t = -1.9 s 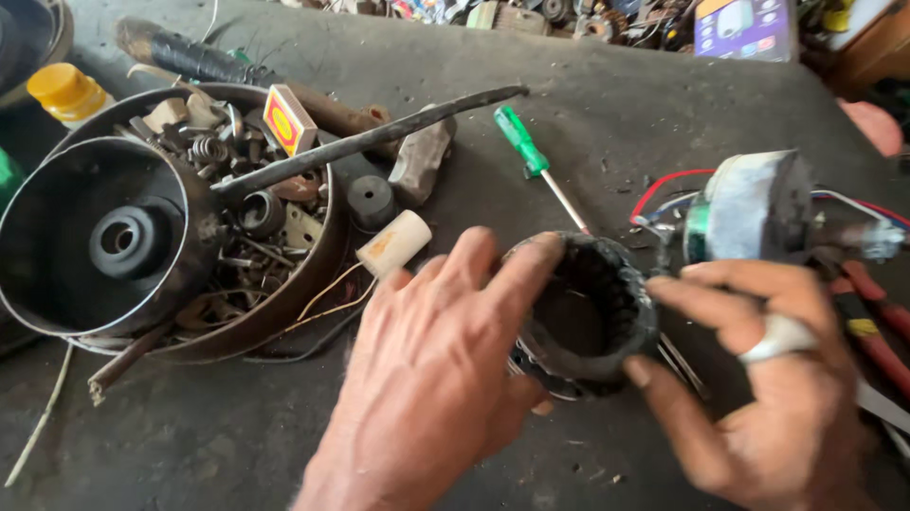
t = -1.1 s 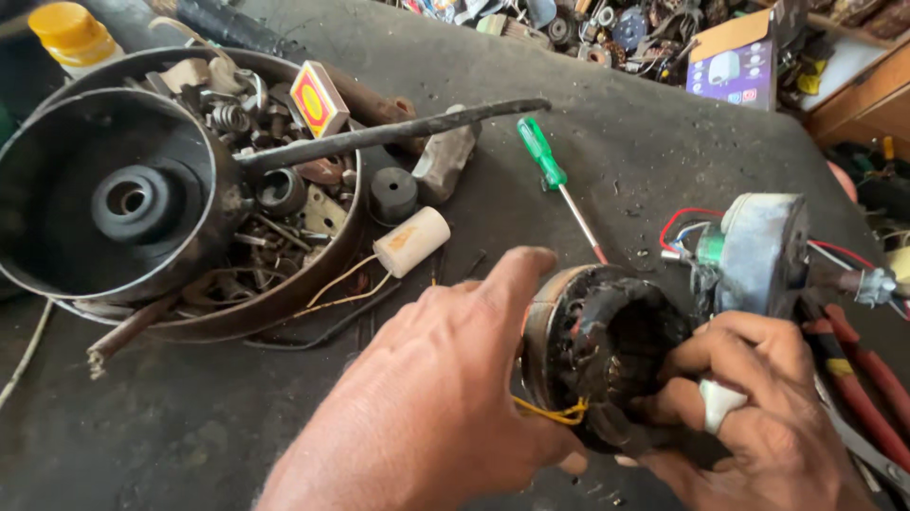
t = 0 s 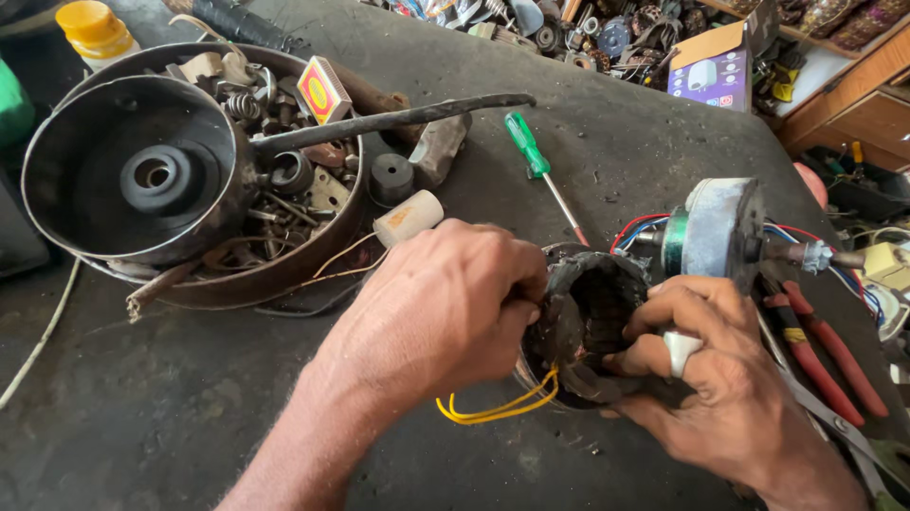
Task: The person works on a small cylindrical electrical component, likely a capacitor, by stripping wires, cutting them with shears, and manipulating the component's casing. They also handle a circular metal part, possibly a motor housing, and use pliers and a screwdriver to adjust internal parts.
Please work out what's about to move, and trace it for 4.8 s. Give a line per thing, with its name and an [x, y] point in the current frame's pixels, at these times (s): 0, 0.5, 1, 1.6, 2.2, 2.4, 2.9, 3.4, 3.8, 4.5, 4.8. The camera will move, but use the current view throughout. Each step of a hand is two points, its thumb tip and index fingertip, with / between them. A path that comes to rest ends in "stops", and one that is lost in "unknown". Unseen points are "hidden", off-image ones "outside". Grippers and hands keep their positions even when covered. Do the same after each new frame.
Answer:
black ring-shaped motor stator with yellow wires: [586, 326] [577, 333] [571, 334] [567, 327] [571, 343] [569, 320] [559, 342] stops
left hand: [517, 308]/[519, 294] [467, 169]/[446, 86] [535, 239]/[495, 202] [530, 285]/[514, 251] [538, 284]/[542, 254] [541, 271]/[533, 227] [468, 204]/[468, 183] [414, 157]/[407, 137] [411, 135]/[404, 119] [535, 357]/[538, 253] [514, 342]/[544, 248]
right hand: [614, 407]/[623, 362] [618, 413]/[623, 365] [613, 419]/[610, 363] [619, 389]/[679, 240] [639, 414]/[743, 243] [614, 394]/[656, 247] [653, 328]/[658, 284] [667, 263]/[666, 242] [652, 340]/[658, 324] [758, 292]/[764, 288] [658, 329]/[657, 283]

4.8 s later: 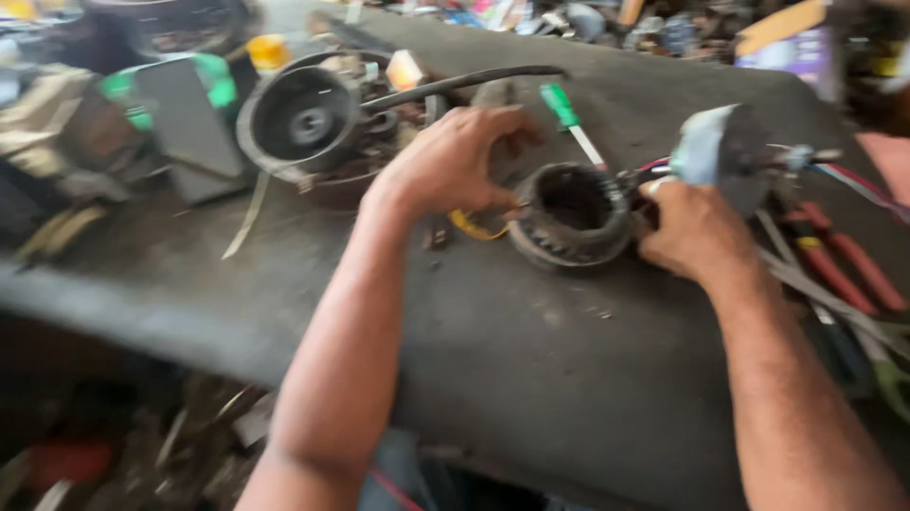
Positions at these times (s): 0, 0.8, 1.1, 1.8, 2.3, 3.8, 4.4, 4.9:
black ring-shaped motor stator with yellow wires: [572, 216] [572, 216] [572, 216] [572, 216] [572, 216] [572, 216] [551, 211] [546, 216]
yellow-handled screwdriver: [615, 206] [630, 213] [647, 195] [773, 111] [798, 114] [776, 167] [629, 187] [606, 209]
left hand: [518, 205]/[536, 138] [419, 276]/[410, 259] [170, 290]/[139, 258] [605, 314]/[591, 306] [680, 223]/[673, 212] [589, 154]/[592, 128] [555, 168]/[546, 158] [551, 171]/[547, 160]
right hand: [646, 227]/[646, 193] [658, 223]/[648, 207] [668, 203]/[667, 196] [762, 132]/[761, 138] [786, 132]/[785, 138] [732, 161]/[778, 103] [592, 203]/[631, 152] [580, 222]/[621, 183]

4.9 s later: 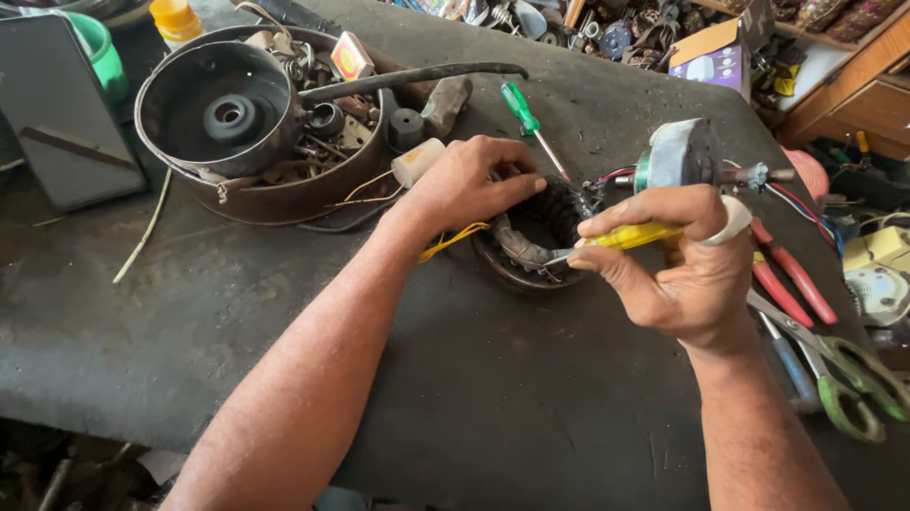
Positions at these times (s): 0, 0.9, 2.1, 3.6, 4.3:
black ring-shaped motor stator with yellow wires: [532, 234] [556, 235] [560, 242] [562, 237] [555, 235]
yellow-handled screwdriver: [619, 240] [706, 225] hidden [640, 286] [670, 233]
left hand: [537, 185]/[530, 172] [556, 200]/[549, 180] [531, 231]/[545, 214] [506, 253]/[508, 232] [523, 290]/[486, 261]
right hand: [582, 250]/[631, 209] [669, 201]/[664, 173] [567, 302]/[569, 248] [689, 182]/[683, 186] [651, 233]/[666, 186]

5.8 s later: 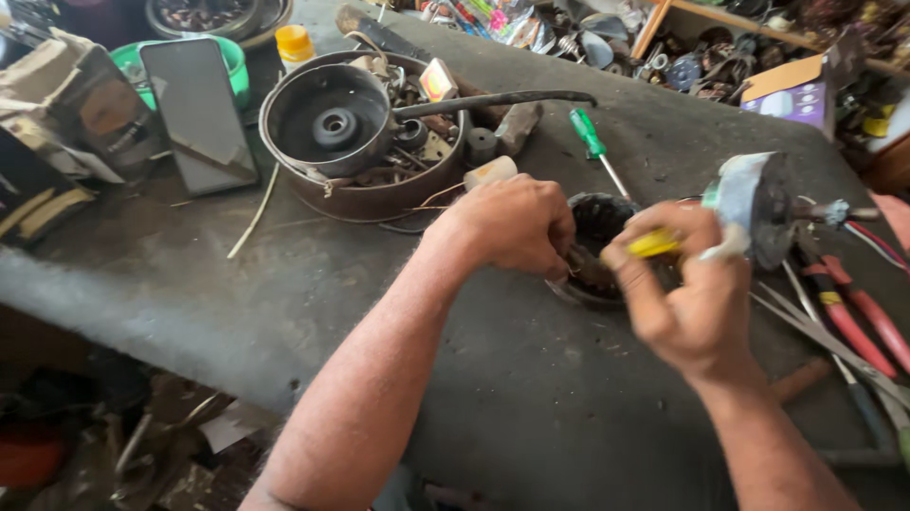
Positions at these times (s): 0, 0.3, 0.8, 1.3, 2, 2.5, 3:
black ring-shaped motor stator with yellow wires: [597, 251] [598, 250] [592, 249] [600, 252] [593, 245] [579, 241] [579, 241]
yellow-handled screwdriver: [643, 247] [658, 246] [659, 257] [660, 244] [609, 271] [736, 214] [679, 279]
left hand: [551, 278]/[554, 254] [537, 274]/[544, 261] [537, 282]/[544, 264] [536, 274]/[544, 262] [551, 275]/[574, 232] [535, 176]/[539, 118] [226, 107]/[94, 56]
right hand: [603, 249]/[632, 222] [629, 245]/[657, 225] [625, 249]/[648, 241] [647, 234]/[675, 223] [613, 282]/[618, 279] [699, 206]/[732, 209] [662, 233]/[681, 222]

